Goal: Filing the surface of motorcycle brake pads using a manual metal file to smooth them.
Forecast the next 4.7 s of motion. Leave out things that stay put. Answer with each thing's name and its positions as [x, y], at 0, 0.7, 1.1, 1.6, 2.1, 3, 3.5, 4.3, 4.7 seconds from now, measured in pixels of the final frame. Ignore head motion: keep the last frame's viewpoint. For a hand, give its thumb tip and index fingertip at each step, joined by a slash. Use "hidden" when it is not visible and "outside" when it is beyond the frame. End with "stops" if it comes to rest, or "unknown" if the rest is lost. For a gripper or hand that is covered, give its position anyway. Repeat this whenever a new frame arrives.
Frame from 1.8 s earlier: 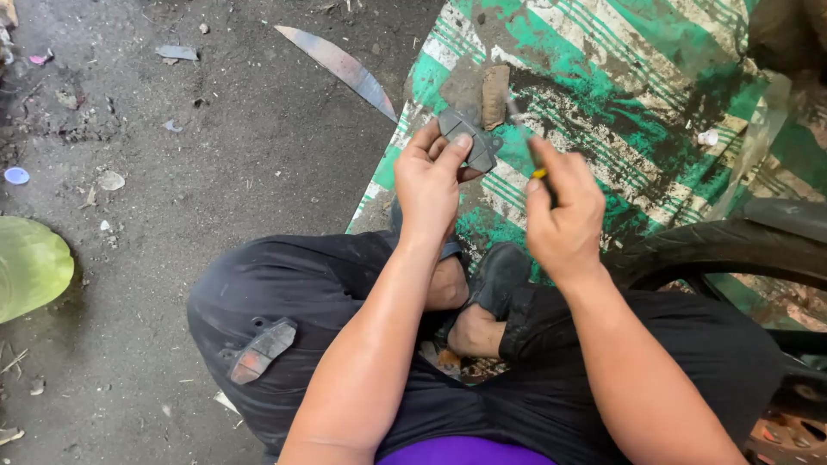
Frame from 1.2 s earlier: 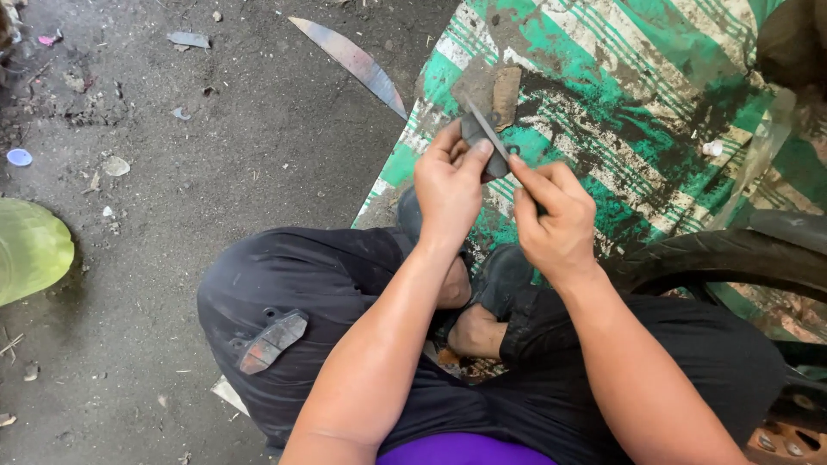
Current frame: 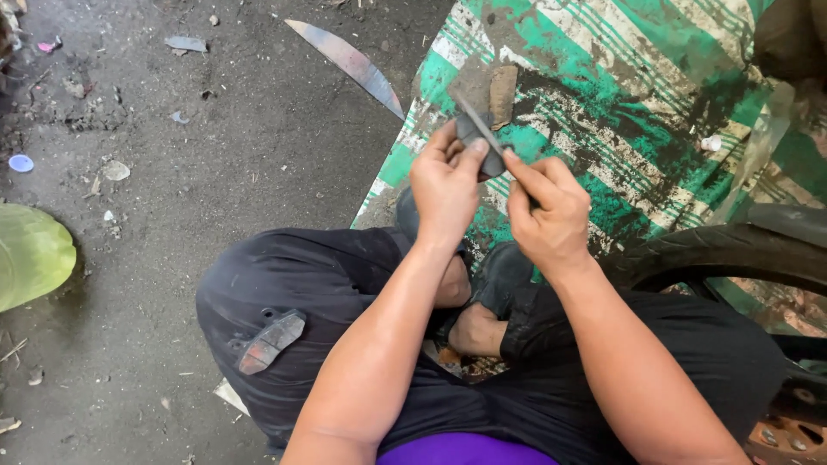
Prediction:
dark grey brake pad: [479, 145] [481, 140] [495, 152] [472, 143] [464, 139] [482, 143] [476, 140] [476, 147] [459, 138]
metal file with black and yellow handle: [496, 145] [508, 154] [508, 149] [495, 157] [500, 162] [549, 128] [519, 159] [505, 165] [501, 163]
left hand: [475, 143]/[464, 123] [477, 140]/[466, 116] [489, 152]/[477, 128] [468, 141]/[455, 121] [463, 140]/[449, 122] [476, 143]/[467, 123] [470, 139]/[459, 121] [474, 146]/[461, 129] [459, 141]/[447, 125]
right hand: [518, 178]/[503, 158] [530, 187]/[516, 166] [526, 181]/[513, 160] [518, 189]/[505, 165] [522, 197]/[509, 177] [558, 170]/[558, 136] [539, 197]/[529, 166] [529, 198]/[514, 177] [529, 198]/[514, 178]

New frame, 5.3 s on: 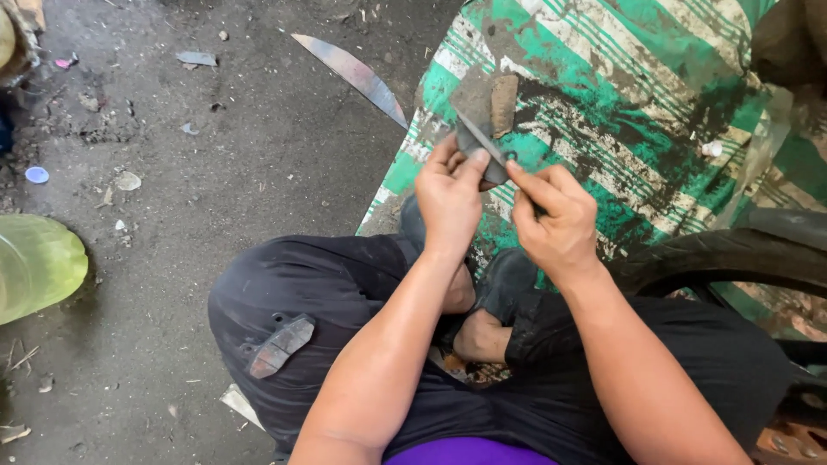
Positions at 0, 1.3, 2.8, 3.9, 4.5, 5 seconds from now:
metal file with black and yellow handle: [500, 158] [502, 159] [549, 147] [514, 168] [508, 166] [509, 157]
left hand: [479, 154]/[465, 134] [483, 159]/[471, 139] [486, 144]/[476, 122] [474, 145]/[467, 123] [465, 143]/[451, 123] [490, 160]/[480, 136]
right hand: [522, 188]/[505, 169] [523, 190]/[508, 169] [566, 190]/[559, 157] [537, 200]/[522, 178] [536, 201]/[520, 182] [533, 189]/[518, 169]

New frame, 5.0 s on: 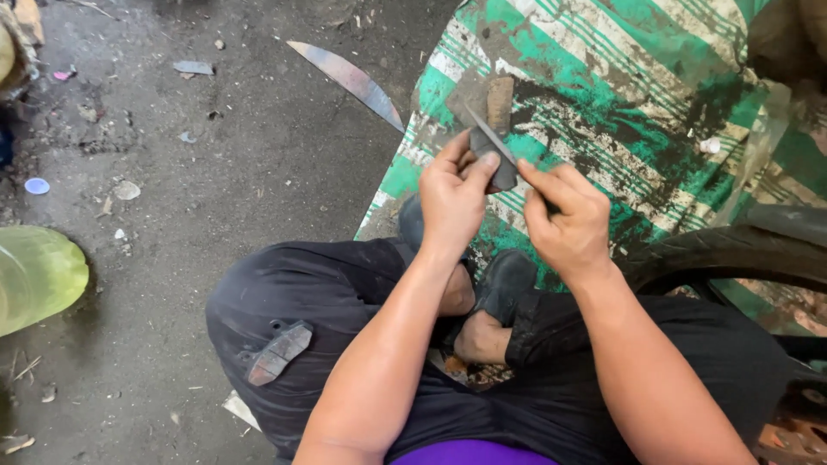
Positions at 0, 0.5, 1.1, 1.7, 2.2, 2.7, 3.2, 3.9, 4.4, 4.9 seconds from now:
dark grey brake pad: [492, 158] [479, 143] [486, 155] [481, 154] [459, 141] [485, 150] [476, 144] [467, 148] [461, 144] [475, 139]
metal file with black and yellow handle: [509, 155] [514, 160] [508, 153] [497, 153] [501, 163] [508, 152] [545, 139] [500, 164] [502, 168] [574, 129]
left hand: [490, 158]/[479, 134] [470, 144]/[461, 120] [483, 157]/[474, 131] [478, 153]/[465, 132] [454, 143]/[440, 126] [481, 150]/[470, 130] [469, 144]/[459, 128] [465, 148]/[451, 130] [455, 145]/[441, 129] [484, 146]/[479, 133]
right hand: [533, 187]/[518, 167] [543, 190]/[525, 171] [534, 185]/[518, 164] [519, 184]/[503, 165] [524, 197]/[508, 177] [531, 184]/[518, 162] [560, 184]/[554, 148] [524, 198]/[506, 177] [527, 198]/[510, 180] [575, 171]/[574, 133]

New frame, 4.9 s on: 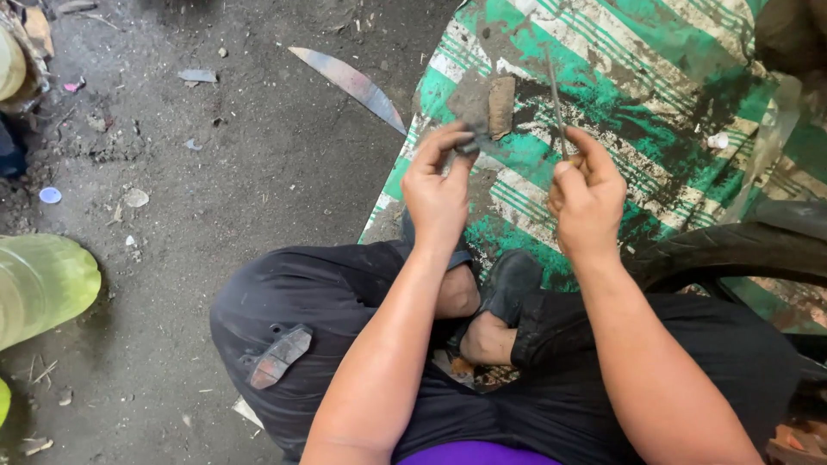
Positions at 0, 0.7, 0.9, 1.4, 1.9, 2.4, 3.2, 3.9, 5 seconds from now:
metal file with black and yellow handle: [562, 128] [524, 169] [537, 164] [575, 146] [567, 123] [525, 150] [486, 145] [487, 150] [489, 155]
left hand: [475, 148]/[469, 135] [468, 150]/[487, 152] [469, 153]/[488, 157] [471, 152]/[489, 158] [468, 154]/[450, 138] [467, 143]/[448, 120] [472, 150]/[452, 131] [476, 155]/[453, 134] [461, 145]/[441, 125]
right hand: [565, 170]/[563, 132] [534, 184]/[531, 162] [556, 174]/[559, 149] [584, 160]/[576, 131] [562, 176]/[568, 131] [544, 198]/[532, 155] [510, 182]/[489, 152] [512, 190]/[495, 163] [517, 195]/[498, 168]

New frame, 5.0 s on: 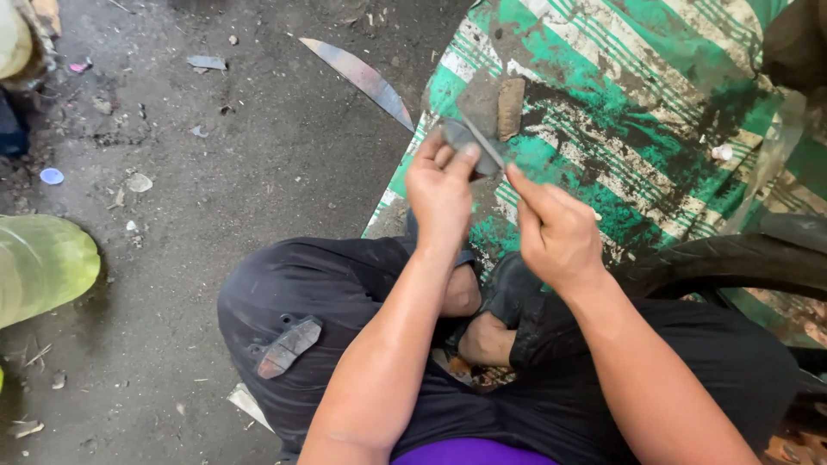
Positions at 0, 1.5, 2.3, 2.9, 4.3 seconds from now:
dark grey brake pad: [472, 146] [490, 156] [489, 148] [473, 141] [485, 151]
metal file with black and yellow handle: [500, 160] [510, 160] [574, 121] [521, 161] [511, 164]
left hand: [470, 148]/[450, 127] [491, 159]/[473, 135] [484, 151]/[468, 127] [474, 145]/[454, 121] [482, 156]/[468, 131]
right hand: [527, 201]/[509, 173] [530, 200]/[515, 172] [584, 176]/[583, 130] [548, 204]/[529, 168] [537, 202]/[518, 174]

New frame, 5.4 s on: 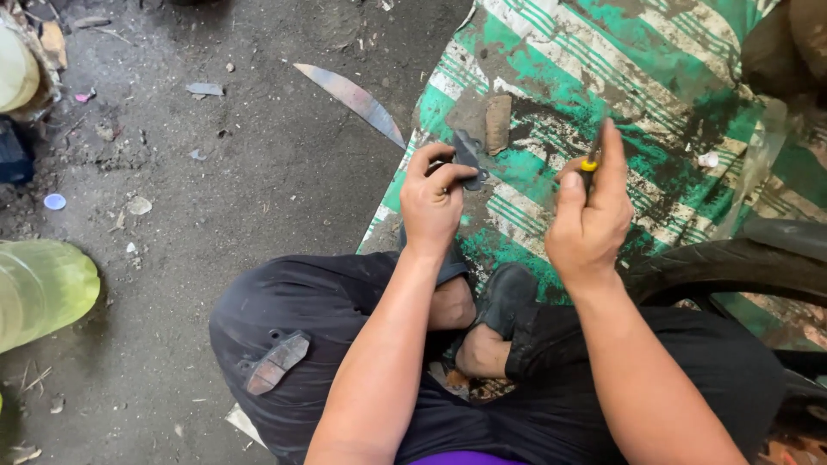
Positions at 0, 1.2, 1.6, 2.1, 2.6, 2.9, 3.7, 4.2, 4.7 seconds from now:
dark grey brake pad: [469, 158] [464, 147] [468, 151] [482, 166] [477, 167] [482, 168] [498, 161] [486, 156] [476, 162]
metal file with black and yellow handle: [600, 133] [508, 174] [500, 179] [495, 169] [487, 165] [491, 161] [594, 132] [510, 184] [500, 178]
left hand: [452, 168]/[476, 171] [464, 149]/[451, 129] [469, 153]/[456, 133] [483, 168]/[471, 145] [479, 168]/[465, 145] [483, 170]/[470, 146] [495, 169]/[488, 138] [484, 159]/[471, 135] [478, 163]/[466, 142]
right hand: [584, 173]/[611, 120] [533, 215]/[520, 181] [523, 217]/[508, 186] [515, 207]/[501, 177] [507, 203]/[493, 175] [508, 201]/[497, 172] [595, 188]/[601, 147] [528, 223]/[515, 189] [518, 217]/[505, 189]

